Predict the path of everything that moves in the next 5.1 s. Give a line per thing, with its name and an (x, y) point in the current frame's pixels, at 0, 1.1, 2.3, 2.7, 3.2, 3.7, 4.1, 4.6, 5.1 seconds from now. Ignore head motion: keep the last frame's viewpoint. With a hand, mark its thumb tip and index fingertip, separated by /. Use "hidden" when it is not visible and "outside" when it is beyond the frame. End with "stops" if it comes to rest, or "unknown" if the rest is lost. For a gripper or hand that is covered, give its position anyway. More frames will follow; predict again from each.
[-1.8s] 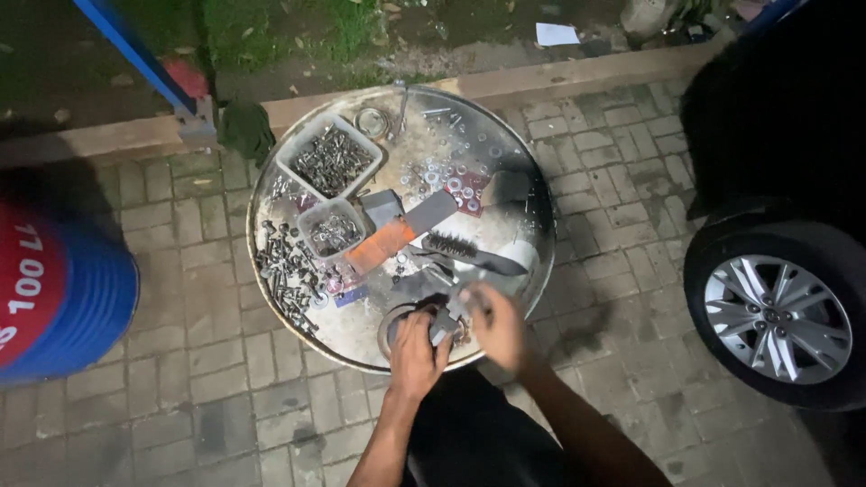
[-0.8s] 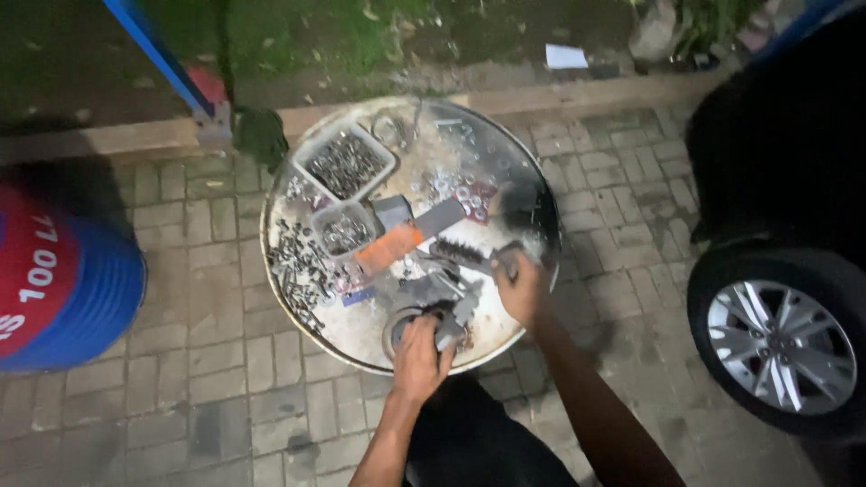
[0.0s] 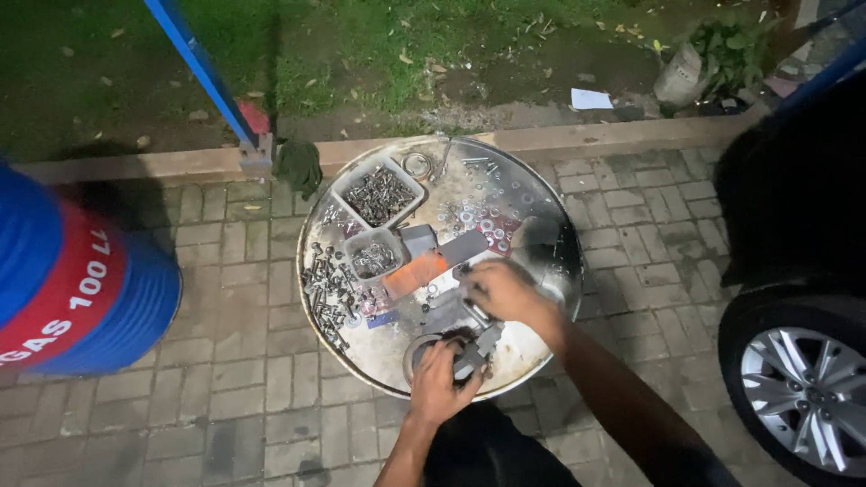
grey metal engine mount with rubber bushing: (475, 352) (468, 343) (468, 332) (452, 326) (445, 292) (435, 259) (439, 272) stops
worn grey sandpaper sheet: (470, 277) (488, 319) (495, 320) (518, 333) (493, 303) (492, 253) (539, 244) (487, 269) (470, 224)
left hand: (479, 368)/(461, 343) (470, 360)/(454, 334) (468, 354)/(453, 329) (439, 329)/(429, 317) (429, 294)/(416, 285) (414, 257)/(405, 256) (408, 275)/(392, 261) (431, 270)/(409, 252) (446, 270)/(428, 252)
right hand: (469, 293)/(463, 281) (482, 330)/(479, 320) (491, 341)/(490, 330) (527, 344)/(525, 329) (493, 329)/(483, 311) (500, 305)/(490, 285) (538, 262)/(536, 246) (488, 288)/(496, 278) (471, 258)/(464, 233)

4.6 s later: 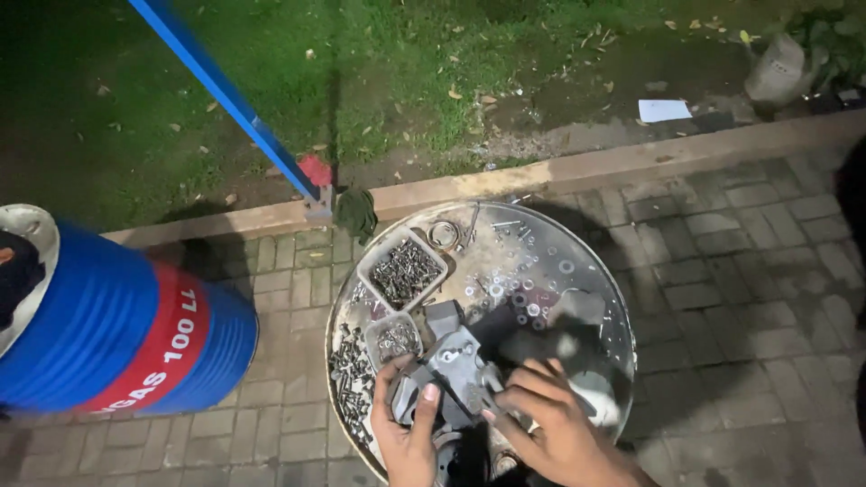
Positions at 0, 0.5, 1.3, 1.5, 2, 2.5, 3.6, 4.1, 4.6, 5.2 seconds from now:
grey metal engine mount with rubber bushing: (447, 379) (444, 382) (446, 380) (451, 378) (458, 383) (459, 382) (461, 386) (467, 390) (462, 394) (478, 402)
worn grey sandpaper sheet: (492, 392) (469, 344) (475, 349) (477, 353) (489, 356) (491, 353) (495, 349) (502, 347) (488, 357) (515, 341)
left hand: (433, 387)/(413, 361) (451, 385)/(435, 358) (445, 383)/(430, 359) (450, 384)/(436, 360) (454, 386)/(440, 362) (457, 387)/(441, 361) (454, 387)/(439, 368) (454, 392)/(438, 370) (470, 397)/(450, 372) (492, 414)/(465, 379)
right hand: (494, 416)/(502, 405) (471, 384)/(460, 358) (483, 396)/(470, 373) (490, 397)/(479, 374) (495, 396)/(488, 375) (495, 391)/(487, 371) (499, 380)/(491, 361) (512, 370)/(502, 352) (486, 387)/(491, 372) (507, 350)/(510, 352)

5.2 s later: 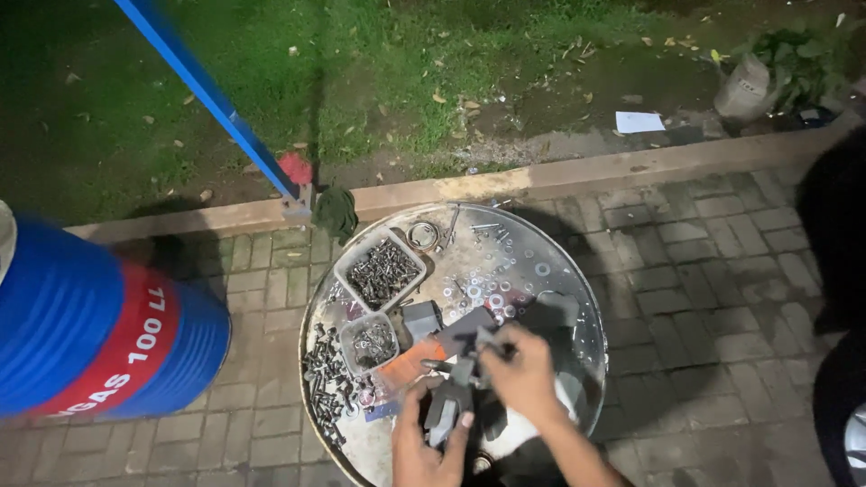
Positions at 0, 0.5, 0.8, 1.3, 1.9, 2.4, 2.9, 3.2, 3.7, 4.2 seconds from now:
grey metal engine mount with rubber bushing: (451, 403) (451, 410) (447, 410) (438, 411) (443, 427) (437, 441) (403, 420) (451, 435) (470, 444) (439, 462)
worn grey sandpaper sheet: (490, 342) (517, 350) (512, 358) (485, 379) (504, 389) (483, 433) (491, 374) (454, 370) (469, 382) (469, 382)
left hand: (465, 415)/(439, 380) (420, 413)/(413, 375) (416, 407)/(410, 374) (418, 406)/(409, 376) (403, 421)/(403, 389) (400, 432)/(407, 399) (372, 425)/(396, 413) (426, 440)/(460, 433) (453, 484)/(447, 423) (426, 472)/(424, 432)
right hand: (481, 351)/(484, 353) (513, 345)/(514, 349) (523, 353)/(520, 348) (480, 413)/(475, 401) (499, 399)/(501, 393) (485, 453)/(485, 445) (495, 403)/(490, 376) (472, 446)/(455, 381) (492, 424)/(495, 408) (536, 413)/(545, 385)

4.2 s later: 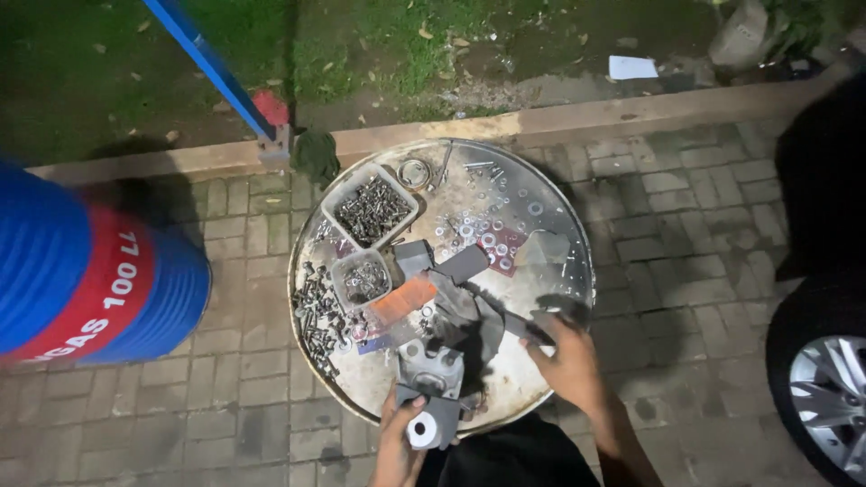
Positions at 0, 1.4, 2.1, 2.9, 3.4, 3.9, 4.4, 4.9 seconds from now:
grey metal engine mount with rubber bushing: (430, 390) (361, 387) (338, 420) (328, 451) (379, 431) (386, 415) (406, 396) (437, 386)
worn grey sandpaper sheet: (467, 314) (451, 338) (404, 386) (453, 371) (419, 367) (482, 381) (488, 383) hidden
wire brush with dark handle: (514, 322) (514, 322) (514, 322) (514, 322) (514, 322) (514, 322) (503, 315) (501, 280)
left hand: (419, 398)/(416, 364) (336, 401)/(363, 379) (311, 440)/(359, 407) (308, 473)/(346, 434) (365, 461)/(372, 418) (373, 442)/(376, 403) (392, 422)/(389, 376) (407, 417)/(422, 374)
right hand: (524, 343)/(534, 318) (465, 389)/(476, 357) (413, 416)/(406, 399) (462, 368)/(464, 353) (417, 375)/(418, 354) (488, 381)/(485, 350) (518, 337)/(521, 317) (534, 272)/(517, 261)

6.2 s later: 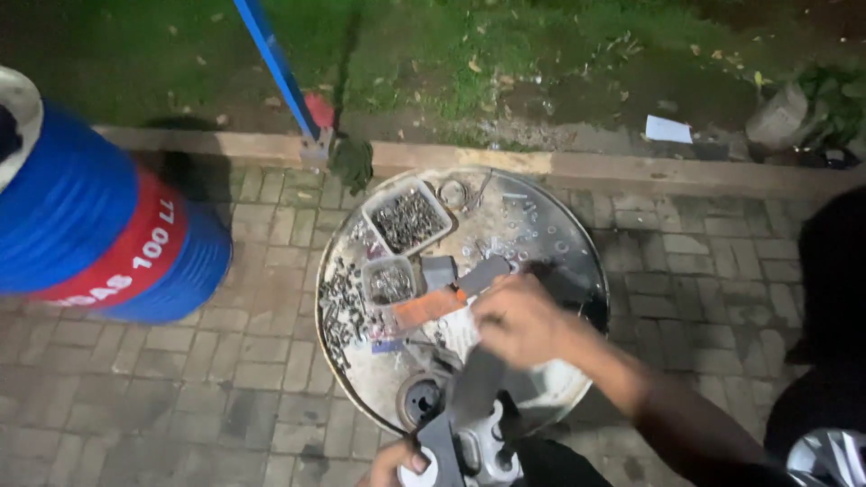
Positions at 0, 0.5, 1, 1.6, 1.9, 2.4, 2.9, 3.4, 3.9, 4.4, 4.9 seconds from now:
grey metal engine mount with rubber bushing: (460, 449) (456, 461) (458, 449) (456, 454) (451, 460) (461, 458) (452, 459) (450, 442) (441, 425) (405, 439) (416, 463)
wire brush with dark handle: (479, 379) (479, 422) (497, 362) (486, 394) (485, 435) (506, 365) (498, 425) (483, 377) (498, 358) (480, 383) (446, 454)
left hand: (423, 479)/(430, 436) (417, 473)/(421, 439) (435, 471)/(437, 446) (436, 471)/(436, 457) (434, 467)/(432, 457) (427, 471)/(424, 470) (414, 471)/(418, 458) (404, 404)/(432, 397) (403, 410)/(419, 387) (337, 429)/(385, 391) (364, 437)/(405, 415)
right hand: (486, 337)/(490, 339) (475, 383)/(481, 380) (500, 329)/(498, 328) (492, 357)/(490, 351) (491, 407)/(490, 400) (507, 335)/(508, 332) (511, 379)/(510, 372) (497, 374)/(487, 361) (477, 400)/(467, 380) (461, 419)/(468, 382) (464, 419)/(455, 434)

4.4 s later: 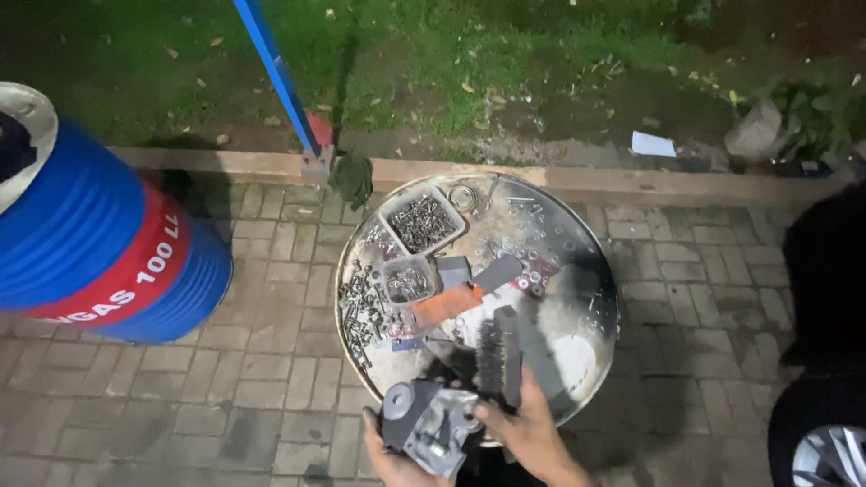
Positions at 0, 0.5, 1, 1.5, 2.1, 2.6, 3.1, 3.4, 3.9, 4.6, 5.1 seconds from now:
grey metal engine mount with rubber bushing: (429, 423) (441, 448) (421, 450) (414, 454) (394, 456) (393, 461) (406, 471) (401, 479) (396, 478) (408, 478) outside
wire brush with dark handle: (499, 368) (474, 431) (478, 418) (489, 413) (463, 411) (469, 413) (436, 442) (459, 413) (436, 435) (469, 440) (471, 453)
left hand: (363, 414)/(407, 378) (388, 424)/(426, 402) (367, 418)/(411, 402) (362, 432)/(399, 401) (326, 467)/(374, 403) (322, 466)/(373, 403) outside/(385, 415) outside/(377, 421) outside/(378, 422) outside/(390, 417) outside/(423, 425)
right hand: (483, 402)/(487, 368) (491, 395)/(481, 413) (488, 386)/(487, 397) (495, 373)/(488, 372) (481, 374)/(485, 382) (492, 378)/(489, 384) (471, 408)/(474, 413) (489, 379)/(486, 384) (477, 404)/(474, 407) (490, 398)/(490, 408) (507, 416)/(507, 429)

